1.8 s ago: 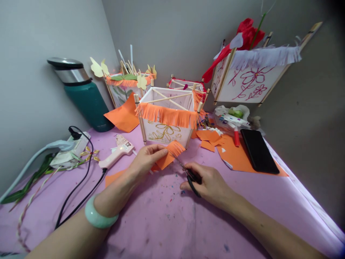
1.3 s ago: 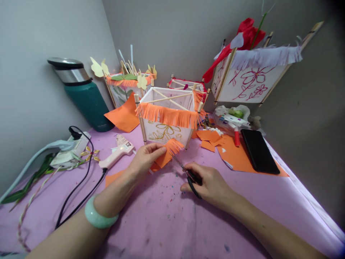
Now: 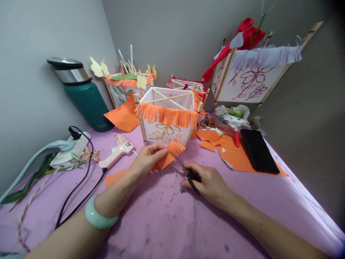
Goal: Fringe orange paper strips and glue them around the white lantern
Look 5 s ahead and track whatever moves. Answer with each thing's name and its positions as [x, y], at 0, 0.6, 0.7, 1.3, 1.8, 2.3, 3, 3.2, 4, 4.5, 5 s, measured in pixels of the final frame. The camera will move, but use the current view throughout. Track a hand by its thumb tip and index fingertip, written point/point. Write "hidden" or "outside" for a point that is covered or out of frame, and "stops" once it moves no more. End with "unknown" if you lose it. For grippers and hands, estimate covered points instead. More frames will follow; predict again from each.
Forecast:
fringed orange paper strip: [169, 156] [171, 157] [171, 157] [172, 157] [169, 156] [171, 157] [175, 162] [174, 161] [167, 155] stops
left hand: [172, 150]/[170, 153] [174, 152]/[172, 158] [174, 152]/[172, 158] [174, 152]/[172, 158] [171, 150]/[170, 153] [173, 153]/[171, 156] [177, 157]/[175, 161] [175, 155]/[174, 159] [169, 148]/[170, 152] [172, 150]/[172, 152] [172, 149]/[172, 154]

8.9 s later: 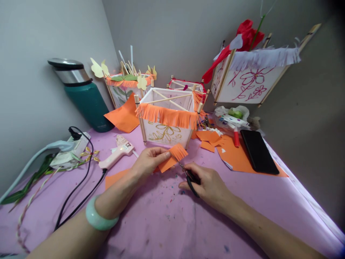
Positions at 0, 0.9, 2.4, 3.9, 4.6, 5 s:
black-handled scissors: [187, 174] [187, 173] [187, 172] [199, 181] [205, 187] [205, 187]
right hand: [179, 184]/[183, 175] [180, 185]/[184, 175] [179, 183]/[183, 173] [213, 191]/[203, 182] [245, 149]/[268, 141] [246, 147]/[266, 141]

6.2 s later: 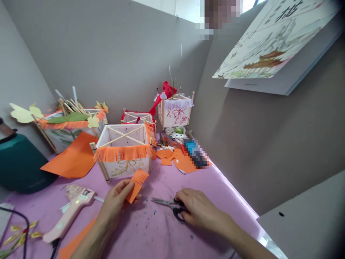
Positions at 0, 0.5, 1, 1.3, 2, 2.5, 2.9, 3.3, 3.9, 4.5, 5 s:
fringed orange paper strip: [137, 186] [137, 193] [146, 198] [144, 191] [133, 181] [133, 184] [123, 184] [127, 184] [112, 184] [126, 187] [124, 188]
black-handled scissors: [173, 206] [184, 179] [188, 186] [189, 184] [156, 190] [154, 195] [153, 199] [151, 199] [156, 195] [152, 200] [150, 202]
left hand: [138, 182]/[136, 184] [138, 184]/[139, 187] [147, 192]/[147, 195] [145, 189]/[145, 192] [137, 181]/[133, 185] [135, 182]/[136, 186] [127, 181]/[127, 184] [129, 183]/[129, 184] [117, 182]/[116, 186] [129, 185]/[129, 185] [127, 184]/[127, 188]
right hand: [184, 212]/[179, 207] [187, 190]/[182, 180] [194, 188]/[183, 180] [197, 185]/[182, 180] [154, 203]/[148, 191] [150, 207]/[145, 196] [152, 217]/[147, 201] [150, 216]/[146, 200] [152, 210]/[148, 196] [147, 214]/[145, 202] [147, 219]/[144, 204]

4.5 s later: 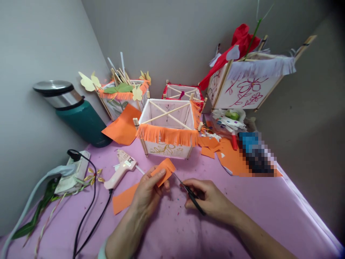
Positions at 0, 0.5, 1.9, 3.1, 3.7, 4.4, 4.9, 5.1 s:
left hand: [168, 170]/[167, 169] [166, 169]/[165, 171] [168, 172]/[168, 175] [168, 172]/[167, 176] [168, 171]/[167, 176] [171, 173]/[170, 177] stops
right hand: [183, 206]/[180, 190] [182, 210]/[180, 191] [178, 208]/[177, 191] [178, 207]/[179, 195] stops

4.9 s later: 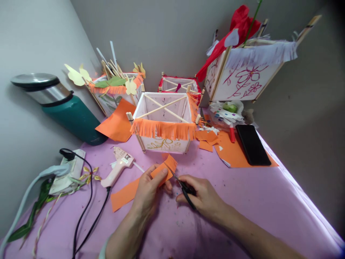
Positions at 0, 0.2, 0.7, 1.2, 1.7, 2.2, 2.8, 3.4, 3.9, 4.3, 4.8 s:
left hand: [168, 169]/[168, 172] [167, 168]/[168, 173] [162, 165]/[163, 169] [164, 166]/[165, 171] [164, 166]/[164, 171] [165, 166]/[166, 171] [167, 168]/[167, 173] [161, 164]/[161, 170] [163, 165]/[163, 170] [164, 165]/[164, 170] [165, 166]/[165, 172]

